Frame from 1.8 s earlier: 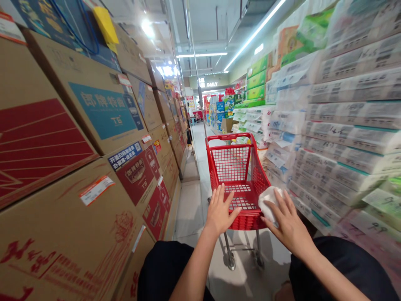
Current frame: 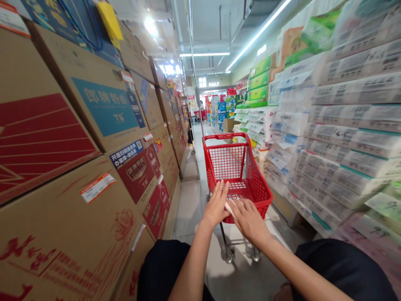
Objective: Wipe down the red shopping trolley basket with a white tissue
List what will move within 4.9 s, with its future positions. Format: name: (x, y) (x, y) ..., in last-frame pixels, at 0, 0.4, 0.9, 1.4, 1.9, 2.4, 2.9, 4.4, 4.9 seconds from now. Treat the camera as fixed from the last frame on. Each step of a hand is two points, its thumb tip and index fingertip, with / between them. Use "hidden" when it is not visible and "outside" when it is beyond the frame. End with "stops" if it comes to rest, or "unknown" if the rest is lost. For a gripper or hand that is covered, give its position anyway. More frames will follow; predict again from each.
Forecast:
red shopping trolley: (234, 184) (232, 181) (229, 182) (231, 185) (229, 190) (230, 187) (238, 184) (253, 179) (254, 180)
white tissue: (232, 207) (256, 198) (258, 194) (251, 208) (246, 188) (248, 204) (252, 194) (257, 183) (257, 184)
left hand: (228, 208)/(229, 183) (239, 210)/(242, 187) (241, 219)/(248, 199) (238, 211)/(232, 190) (245, 220)/(237, 194) (252, 223)/(244, 192) (251, 224)/(243, 193) (237, 207)/(230, 182) (238, 207)/(232, 182)
right hand: (235, 214)/(229, 202) (258, 213)/(250, 197) (266, 207)/(256, 197) (256, 226)/(244, 211) (258, 197)/(246, 188) (253, 220)/(241, 214) (260, 204)/(247, 196) (258, 197)/(249, 183) (259, 197)/(248, 184)

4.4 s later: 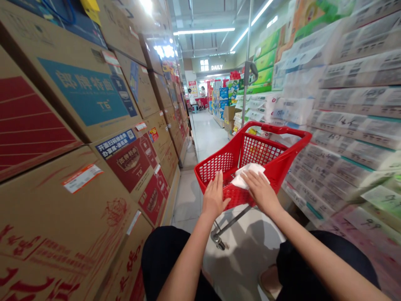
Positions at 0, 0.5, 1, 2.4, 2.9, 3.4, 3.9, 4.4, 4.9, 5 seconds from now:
red shopping trolley: (246, 171) (246, 172) (245, 171) (243, 173) (242, 172) (241, 173) (240, 173) stops
white tissue: (249, 176) (250, 176) (250, 174) (237, 177) (246, 171) (262, 167) (265, 166) (261, 168) (256, 170) (264, 169)
left hand: (228, 198)/(221, 173) (229, 198)/(223, 174) (228, 198)/(224, 174) (220, 187)/(213, 174) (236, 185)/(227, 172) (241, 188)/(234, 174) (242, 191)/(235, 174) (243, 193)/(236, 175) stops
right hand: (250, 189)/(240, 175) (250, 189)/(240, 176) (254, 190)/(243, 176) (242, 189)/(230, 178) (246, 183)/(238, 172) (265, 177)/(257, 166) (271, 176)/(261, 165) (266, 177)/(256, 166) (262, 182)/(252, 170) (268, 178)/(258, 167)

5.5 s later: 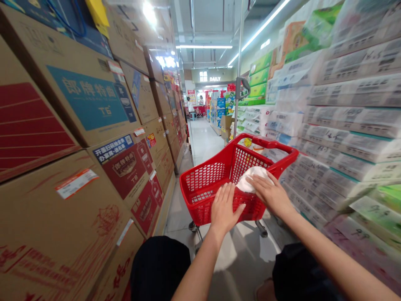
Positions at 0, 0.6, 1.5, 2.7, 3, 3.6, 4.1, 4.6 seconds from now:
red shopping trolley: (233, 182) (232, 183) (236, 187) (241, 190) stops
white tissue: (253, 179) (261, 174) (271, 176) (268, 186) (265, 183) (275, 182) (275, 180) (274, 179)
left hand: (244, 205)/(236, 185) (247, 208)/(237, 187) (252, 217)/(242, 192) (243, 218)/(239, 195) (243, 215)/(239, 194) (230, 211)/(226, 191) stops
right hand: (258, 189)/(248, 177) (262, 182)/(255, 174) (272, 185)/(265, 176) (267, 198)/(258, 185) (267, 196)/(258, 183) (269, 194)/(261, 180) stops

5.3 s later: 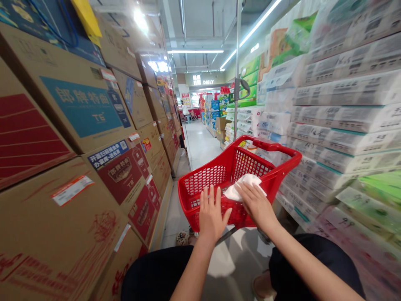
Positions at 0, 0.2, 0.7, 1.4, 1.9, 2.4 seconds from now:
white tissue: (244, 187) (250, 182) (258, 179) stops
left hand: (230, 207)/(223, 187) (238, 208)/(231, 187) (236, 208)/(232, 189) (236, 209)/(233, 189) (235, 209)/(232, 189) (230, 210)/(230, 189)
right hand: (246, 197)/(237, 185) (255, 193)/(246, 180) (262, 191)/(254, 177) (260, 194)/(250, 179) stops

